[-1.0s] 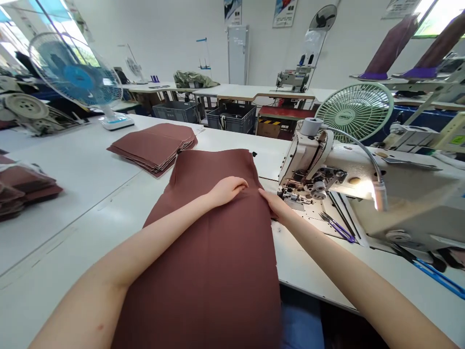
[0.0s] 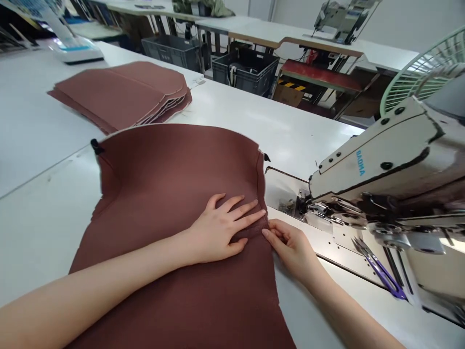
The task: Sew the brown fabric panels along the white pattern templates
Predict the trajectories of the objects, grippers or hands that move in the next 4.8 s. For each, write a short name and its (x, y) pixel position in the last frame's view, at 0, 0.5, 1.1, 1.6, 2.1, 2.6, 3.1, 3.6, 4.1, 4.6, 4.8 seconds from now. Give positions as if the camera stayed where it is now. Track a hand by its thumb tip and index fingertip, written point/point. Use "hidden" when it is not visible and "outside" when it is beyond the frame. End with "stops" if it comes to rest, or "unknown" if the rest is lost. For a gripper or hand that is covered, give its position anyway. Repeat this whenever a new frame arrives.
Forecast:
sewn two-piece brown panel with white backing: (185, 242) (179, 234) (175, 234) (173, 234) (173, 235) (176, 236) (175, 240) (176, 232) stops
left hand: (246, 238)/(263, 213) (246, 238)/(264, 214) (249, 248)/(266, 241) (249, 251)/(267, 243) (249, 249)/(268, 243) (275, 236)/(257, 224) (262, 226)/(257, 219) (261, 216)/(258, 217) stops
right hand: (260, 230)/(261, 238) (262, 233)/(263, 242) (262, 226)/(274, 246) (272, 235)/(272, 248) (269, 232)/(272, 246) (259, 233)/(265, 232) (263, 225)/(261, 227) (263, 222)/(260, 227) (265, 221)/(263, 231) stops

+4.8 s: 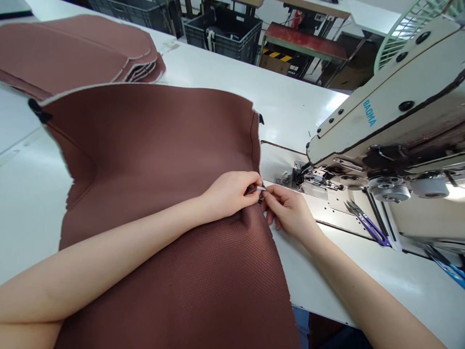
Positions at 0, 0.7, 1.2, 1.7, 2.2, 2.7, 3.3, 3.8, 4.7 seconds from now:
sewn two-piece brown panel with white backing: (169, 218) (168, 218) (169, 218) (170, 220) (169, 218) (166, 219) (159, 215) stops
purple thread snips: (370, 225) (370, 225) (370, 225) (370, 225) (370, 225) (370, 225) (363, 219) (282, 199) (283, 201)
right hand: (260, 192)/(263, 204) (264, 197)/(265, 210) (261, 197)/(265, 209) (269, 202)/(265, 211) (265, 199)/(265, 211) (268, 202)/(263, 209) (364, 225)/(359, 223) (281, 200)/(279, 200) (280, 201)/(279, 202)

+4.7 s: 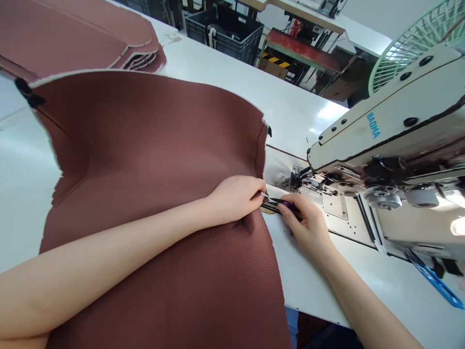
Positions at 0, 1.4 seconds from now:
sewn two-piece brown panel with white backing: (160, 213) (164, 251)
purple thread snips: (283, 205) (368, 243)
left hand: (260, 196)/(260, 201) (258, 198)/(264, 170)
right hand: (281, 204)/(279, 205) (262, 276)/(237, 255)

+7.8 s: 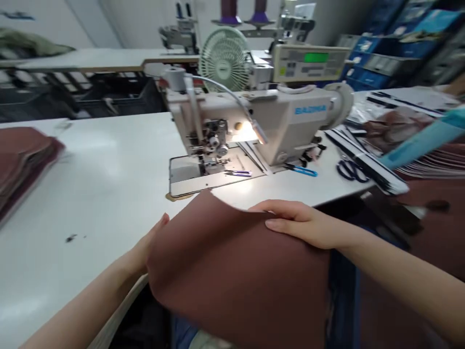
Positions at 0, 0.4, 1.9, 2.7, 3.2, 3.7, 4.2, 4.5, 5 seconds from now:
brown fabric panel with black tabs: (236, 271) (168, 256) (148, 242) (136, 254) (134, 268) (202, 239) (204, 247) (204, 248) (203, 242)
white-backed brown panel with black stripe: (18, 160) (18, 160) (18, 160) outside (10, 211) (106, 254) (112, 239) (120, 233) (119, 222)
right hand: (266, 225)/(242, 217) (216, 219)/(205, 214) (193, 205)/(168, 211) (191, 203)/(175, 203) (191, 201)/(176, 198) (197, 212)/(187, 204) (196, 215)/(189, 206) (195, 220)/(188, 211) (196, 215)/(191, 212)

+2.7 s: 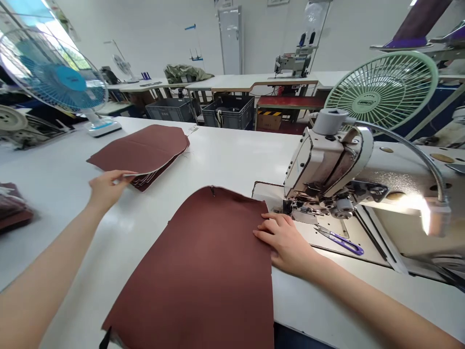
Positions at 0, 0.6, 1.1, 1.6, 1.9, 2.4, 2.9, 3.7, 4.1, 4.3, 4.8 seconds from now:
brown fabric panel with black tabs: (207, 271) (203, 291) (270, 304) (274, 322) (273, 324) (274, 315) (272, 318) (275, 326) (286, 319) stops
white-backed brown panel with black stripe: (139, 149) (158, 202) (192, 294) (198, 292) (205, 289) (211, 280) (211, 276) (212, 271) (225, 259) (228, 257) (234, 254)
right hand: (269, 246)/(252, 235) (269, 242)/(254, 228) (271, 260)/(262, 241) (271, 265)/(264, 245) (269, 271)/(262, 251) (272, 267)/(265, 255) (270, 277)/(263, 268) (266, 303)/(260, 292) (278, 292)/(272, 281) (277, 293)/(271, 280) (279, 288)/(273, 278)

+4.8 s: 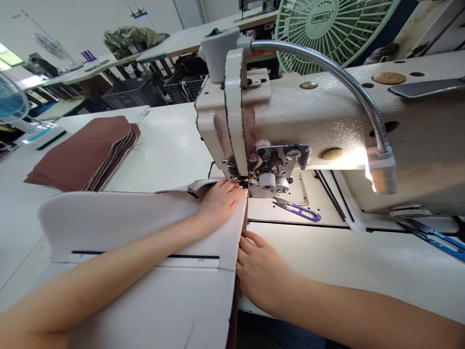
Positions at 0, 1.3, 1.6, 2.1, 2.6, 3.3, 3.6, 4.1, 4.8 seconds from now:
brown fabric panel with black tabs: (235, 305) (227, 321) (225, 315) (222, 312) (233, 296) (233, 250) (235, 244) (234, 225) (232, 216)
white-backed brown panel with black stripe: (142, 271) (148, 263) (142, 256) (140, 239) (142, 224) (143, 205) (143, 195) (146, 182) (149, 191)
left hand: (238, 193)/(245, 195) (197, 324)/(242, 255) (201, 308)/(244, 247) (212, 272)/(242, 257) (212, 266)/(244, 243) (218, 227)/(241, 226) (223, 218)/(239, 220) (218, 213)/(237, 206) (232, 203)/(239, 206)
right hand: (232, 274)/(229, 264) (229, 310)/(220, 278) (231, 288)/(223, 267) (229, 301)/(219, 275) (238, 282)/(228, 259) (255, 271)/(240, 242) (248, 239)/(238, 226) (252, 228)/(239, 210) (248, 216)/(239, 207)

